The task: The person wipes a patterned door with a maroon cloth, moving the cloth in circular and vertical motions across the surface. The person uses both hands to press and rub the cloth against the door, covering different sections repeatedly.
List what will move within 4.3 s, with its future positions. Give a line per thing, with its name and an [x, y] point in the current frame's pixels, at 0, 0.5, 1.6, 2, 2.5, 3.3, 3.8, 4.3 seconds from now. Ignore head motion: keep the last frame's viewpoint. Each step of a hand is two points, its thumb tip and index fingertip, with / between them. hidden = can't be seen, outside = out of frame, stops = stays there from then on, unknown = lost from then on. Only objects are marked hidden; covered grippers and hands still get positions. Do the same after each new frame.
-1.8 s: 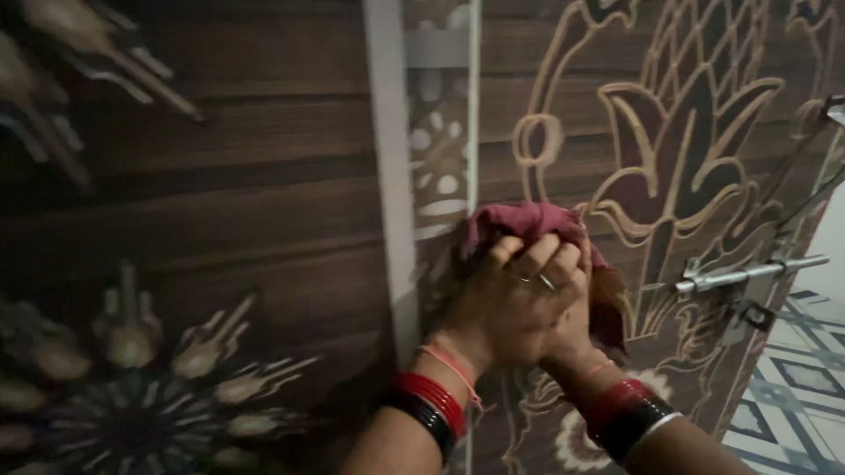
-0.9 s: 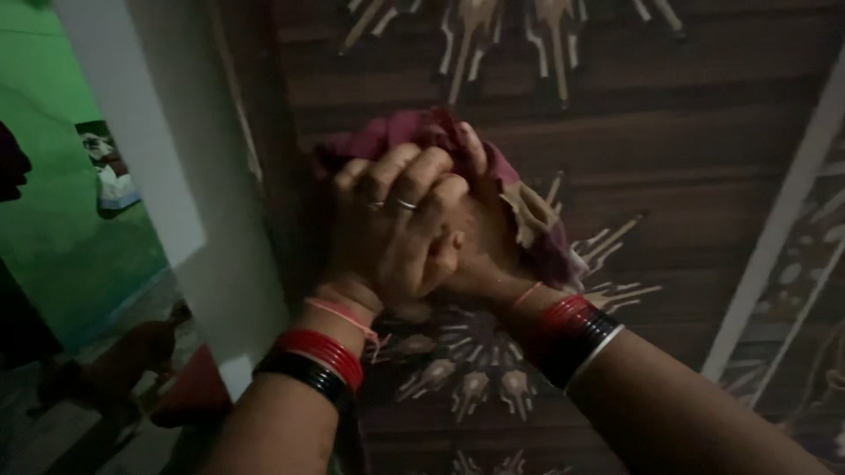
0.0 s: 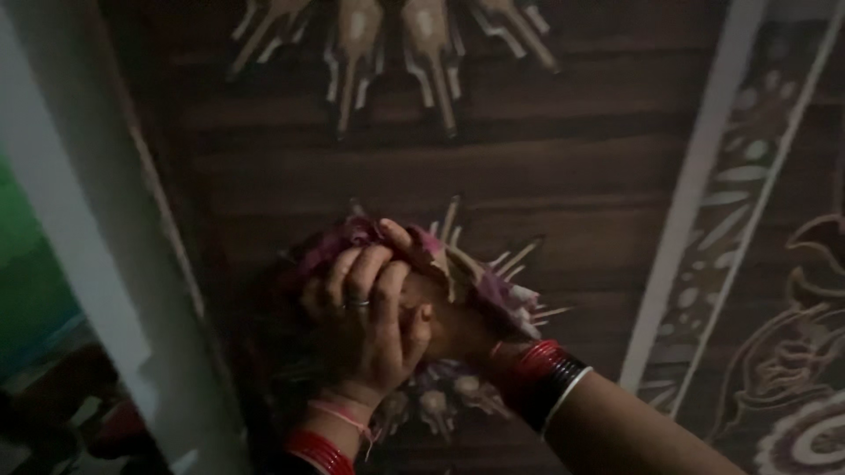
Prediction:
maroon patterned cloth: [403, 270] [563, 125] [587, 93] [560, 189] outside outside [820, 45] outside
left hand: [423, 307]/[403, 261] [599, 159]/[592, 100] [627, 125]/[634, 70] [595, 233]/[602, 183] outside outside outside outside
right hand: [364, 338]/[336, 285] [522, 190]/[497, 130] [552, 152]/[554, 93] [521, 252]/[523, 201] outside outside [723, 123]/[729, 51] outside

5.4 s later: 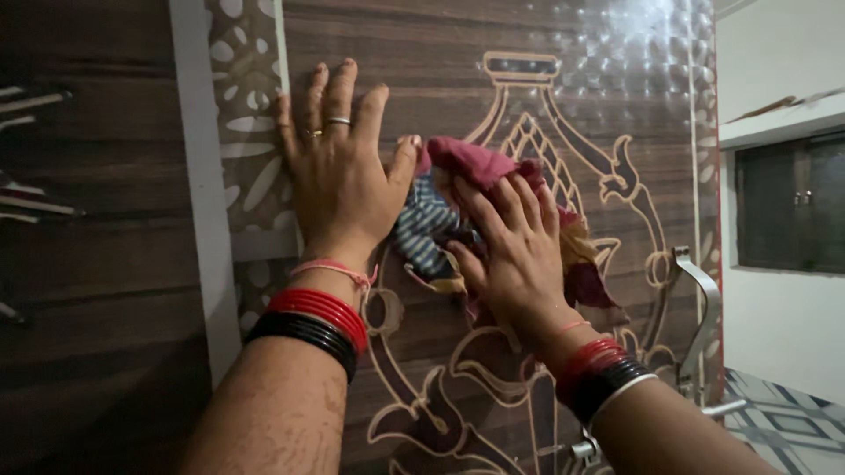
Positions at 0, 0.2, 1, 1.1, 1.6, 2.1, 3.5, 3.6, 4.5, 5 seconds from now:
maroon patterned cloth: [499, 222] [506, 224] [637, 66] [638, 66] [566, 125] [679, 69] [546, 340] [525, 396] [575, 338] [550, 395]
left hand: [411, 137]/[378, 88] [407, 136]/[376, 92] [505, 58]/[479, 31] [509, 55]/[484, 32] [527, 44]/[481, 6] [538, 67]/[495, 54] [583, 213]/[547, 179] [582, 237]/[540, 208] [567, 299]/[546, 258] [578, 302]/[547, 258]
right hand: [450, 245]/[463, 180] [460, 255]/[472, 192] [605, 52]/[619, 7] [606, 47]/[630, 7] [481, 160]/[480, 92] [645, 60]/[667, 15] [503, 380]/[499, 329] [506, 451]/[482, 409] [586, 403]/[533, 366] [563, 473]/[509, 411]

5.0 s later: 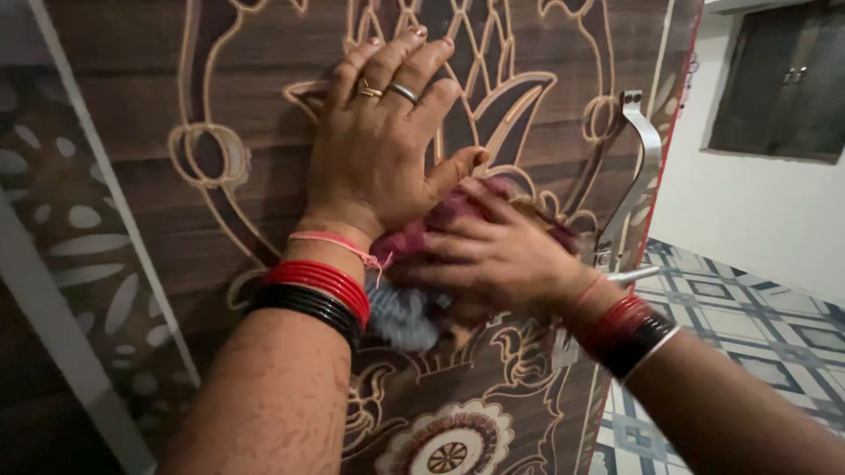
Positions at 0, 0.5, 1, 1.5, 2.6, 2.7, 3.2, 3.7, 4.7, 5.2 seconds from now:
maroon patterned cloth: [456, 257] [539, 247] [514, 202] [588, 119] [478, 191] [477, 196] [536, 86] [548, 66] [459, 149] [567, 2]
left hand: [481, 146]/[448, 86] [488, 167]/[457, 91] [521, 170]/[504, 75] [433, 48]/[425, 53] [466, 42]/[452, 45] [469, 54]/[453, 46] [445, 20]/[420, 7] [456, 19]/[419, 22] [470, 34]/outside [60, 11]/outside
right hand: [460, 331]/[405, 272] [508, 276]/[535, 225] [600, 117]/[554, 107] outside/[732, 5] [491, 125]/outside [513, 124]/[513, 24] [460, 161]/[475, 62] [536, 115]/[533, 20] [382, 221]/[382, 151] outside

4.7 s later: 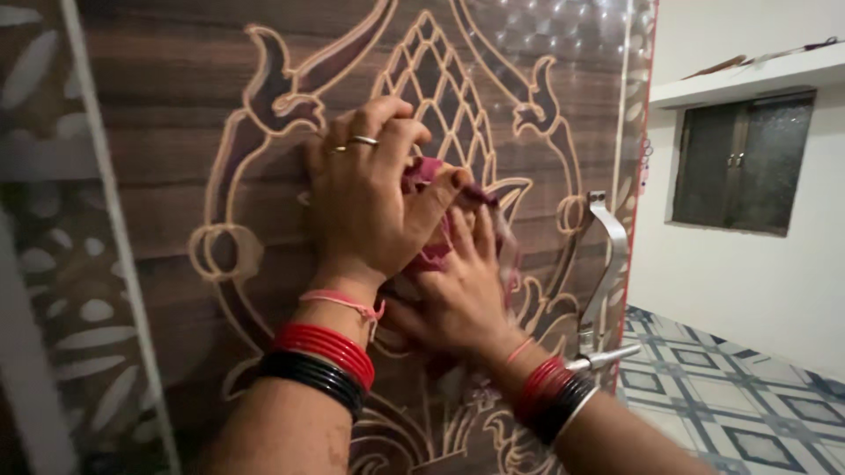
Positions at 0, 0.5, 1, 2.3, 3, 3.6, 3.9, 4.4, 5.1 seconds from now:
maroon patterned cloth: [456, 244] [540, 127] [201, 170] [439, 265] [483, 455] [518, 439] [527, 464] [626, 400] [474, 464]
left hand: [468, 167]/[420, 133] [125, 138]/[45, 54] [32, 138]/[7, 72] [241, 326]/[194, 278] [444, 413]/[430, 342] [438, 406]/[428, 337] [435, 410]/[426, 341] [439, 409]/[426, 342] [426, 404]/[427, 337]
right hand: [384, 308]/[387, 246] [500, 101]/[573, 76] [163, 271]/[145, 200] [394, 285]/[463, 259] outside/[467, 441] [472, 441]/[507, 419] [483, 472]/[506, 443] [610, 412]/[614, 395] [441, 455]/[451, 450]

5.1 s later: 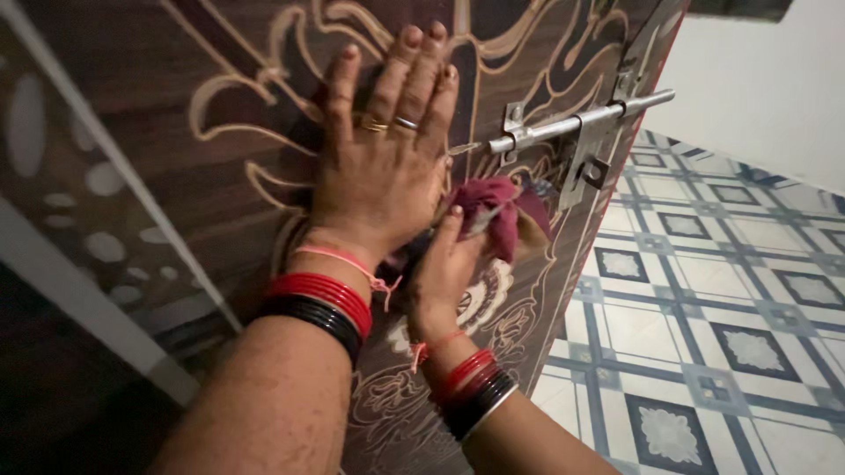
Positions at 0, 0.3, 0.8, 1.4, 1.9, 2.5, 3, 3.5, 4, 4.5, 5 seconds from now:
maroon patterned cloth: [488, 218] [424, 184] outside [290, 290] outside outside outside outside outside outside outside
left hand: [451, 146]/[454, 57] [390, 134]/[403, 103] unknown
right hand: [458, 211]/[463, 212] [321, 249]/[298, 232] outside [323, 316]/[242, 328] outside outside [604, 15]/outside outside outside outside outside

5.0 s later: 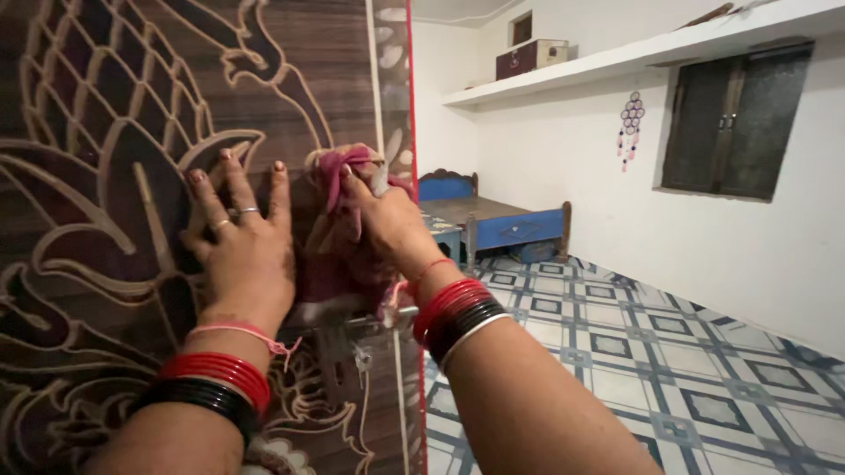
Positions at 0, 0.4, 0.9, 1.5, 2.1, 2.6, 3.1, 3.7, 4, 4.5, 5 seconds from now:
maroon patterned cloth: [350, 211] [357, 215] [360, 209] [355, 214] [359, 224] [356, 230] [428, 208] [344, 316] [320, 222] [317, 205] [91, 153]
left hand: [269, 240]/[276, 166] [268, 231]/[278, 164] [265, 243]/[280, 161] [261, 234]/[279, 164] [267, 230]/[280, 164] [267, 233]/[277, 173] [266, 243]/[279, 181] [270, 255]/[285, 199] [256, 253]/[258, 193] outside outside
right hand: [348, 182]/[352, 185] [346, 229]/[377, 206] [351, 192]/[342, 178] [352, 193]/[352, 191] [354, 216]/[361, 202] [356, 227]/[354, 208] [420, 211]/[430, 185] [348, 336]/[339, 286] [289, 217]/[296, 156] [293, 190]/[301, 148] [46, 169]/outside

